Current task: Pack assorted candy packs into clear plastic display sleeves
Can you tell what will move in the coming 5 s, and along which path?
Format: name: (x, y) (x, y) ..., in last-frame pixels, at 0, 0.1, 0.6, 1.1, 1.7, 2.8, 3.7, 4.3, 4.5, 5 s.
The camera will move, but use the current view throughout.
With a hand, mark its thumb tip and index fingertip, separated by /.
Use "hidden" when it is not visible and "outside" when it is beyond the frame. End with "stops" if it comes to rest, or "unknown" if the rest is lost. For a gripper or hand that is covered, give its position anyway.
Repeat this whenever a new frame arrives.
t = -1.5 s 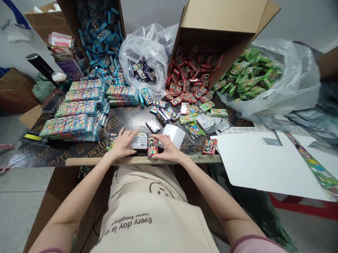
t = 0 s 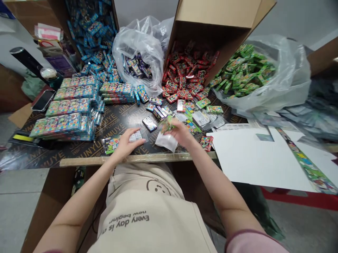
small stack of candy packs: (168, 126) (152, 147) (145, 144) (145, 143) (139, 140) hidden hidden hidden hidden hidden
clear display sleeve with printed header: (120, 143) (120, 143) (120, 143) (120, 143) (120, 143) (136, 137) (138, 139) (140, 139) (140, 139) (133, 133)
left hand: (144, 140)/(142, 132) (149, 142)/(146, 139) (142, 139)/(144, 142) (142, 139)/(142, 142) (135, 150)/(136, 126) (138, 120)/(135, 119) (142, 127)/(139, 126) (144, 131)/(141, 130) (142, 131)/(142, 130) (128, 124)/(126, 115)
right hand: (168, 123)/(164, 124) (156, 132)/(148, 141) (144, 159)/(145, 129) (142, 152)/(143, 131) (142, 152)/(138, 128) (148, 119)/(148, 116) (147, 124)/(144, 125) (148, 126)/(147, 127) (152, 132)/(144, 127) (168, 126)/(168, 119)

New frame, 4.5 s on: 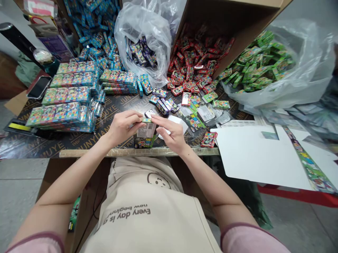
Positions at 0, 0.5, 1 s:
clear display sleeve with printed header: (145, 133) (135, 126) (135, 124)
white translucent plastic sheet: (177, 126) (172, 130) (169, 131)
left hand: (146, 125)/(146, 123) (130, 117)/(128, 107) (152, 130)/(151, 128)
right hand: (158, 126)/(149, 120) (172, 119)/(172, 112) (169, 117)/(171, 106)

